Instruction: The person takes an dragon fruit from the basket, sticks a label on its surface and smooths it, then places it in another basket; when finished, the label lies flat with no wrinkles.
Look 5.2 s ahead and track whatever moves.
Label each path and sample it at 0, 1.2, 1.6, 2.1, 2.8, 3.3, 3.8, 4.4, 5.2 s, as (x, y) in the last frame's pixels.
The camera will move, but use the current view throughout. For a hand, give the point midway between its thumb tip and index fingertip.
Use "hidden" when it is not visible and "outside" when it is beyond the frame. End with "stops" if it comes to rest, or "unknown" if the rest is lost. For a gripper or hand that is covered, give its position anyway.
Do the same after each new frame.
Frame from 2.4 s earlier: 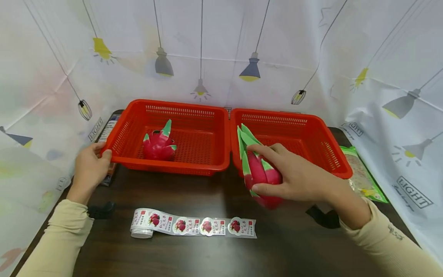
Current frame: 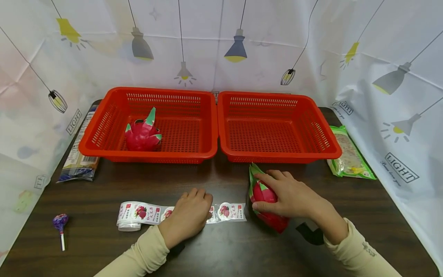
roll of fruit labels with unrolled strip: (158, 215) (148, 215) (165, 224) (167, 224) (148, 211) (148, 210) (156, 214) stops
white dragon fruit sticker label: (230, 212) (234, 218) (234, 223) (236, 228) (242, 215) (272, 193) (271, 200) (270, 200) (267, 200)
white dragon fruit sticker label: (211, 215) (206, 217) (201, 226) (202, 227) (200, 228) (198, 225) (200, 219) stops
left hand: (217, 208) (223, 211) (223, 214) (223, 215) (218, 220) (212, 214) (253, 188) (273, 186) (265, 182)
right hand: (261, 189) (240, 208) (239, 215) (243, 221) (253, 208) (286, 187) (284, 194) (283, 197) (291, 192)

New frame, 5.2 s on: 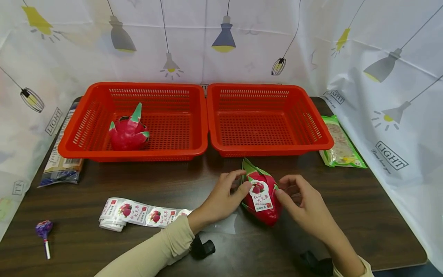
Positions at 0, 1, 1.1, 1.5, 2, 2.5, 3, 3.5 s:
pink dragon fruit with green tips: (262, 197) (267, 201) (268, 201) (274, 203) (312, 223) (304, 113) (304, 123) (313, 130)
white dragon fruit sticker label: (260, 195) (260, 196) (260, 196) (259, 199) (262, 195) (284, 106) (290, 120) (294, 127)
left hand: (257, 178) (270, 187) (271, 190) (273, 194) (285, 187) (294, 114) (297, 124) (300, 132)
right hand: (283, 186) (339, 137) (337, 138) (332, 140) (333, 140) (334, 140) (334, 142) (337, 143)

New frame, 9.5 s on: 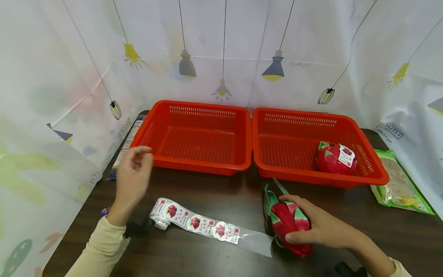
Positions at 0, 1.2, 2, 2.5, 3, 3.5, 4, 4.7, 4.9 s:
pink dragon fruit with green tips: (289, 225) (281, 223) (282, 217) (282, 217) (282, 217) (282, 217) (282, 217) (286, 226) (286, 226)
roll of fruit labels with unrolled strip: (188, 220) (198, 213) (199, 219) (195, 235) (197, 238) (191, 236) (193, 236) (175, 227) (175, 227)
white dragon fruit sticker label: (226, 232) (217, 214) (224, 224) (229, 244) (229, 248) (240, 236) (287, 209) (288, 219) (284, 220)
left hand: (176, 160) (211, 214) (220, 217) (222, 224) (222, 229) (214, 225) (211, 221) (292, 202) (290, 202)
right hand: (290, 211) (279, 203) (231, 217) (233, 233) (234, 238) (252, 226) (297, 202) (297, 207) (293, 213)

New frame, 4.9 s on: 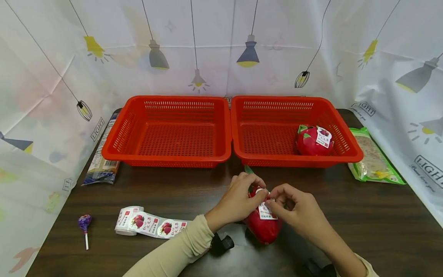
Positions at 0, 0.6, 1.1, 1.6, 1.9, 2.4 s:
left hand: (272, 189) (271, 188) (281, 200) (276, 204) (277, 207) unknown
right hand: (275, 199) (279, 204) (300, 178) (363, 141) (358, 149) unknown

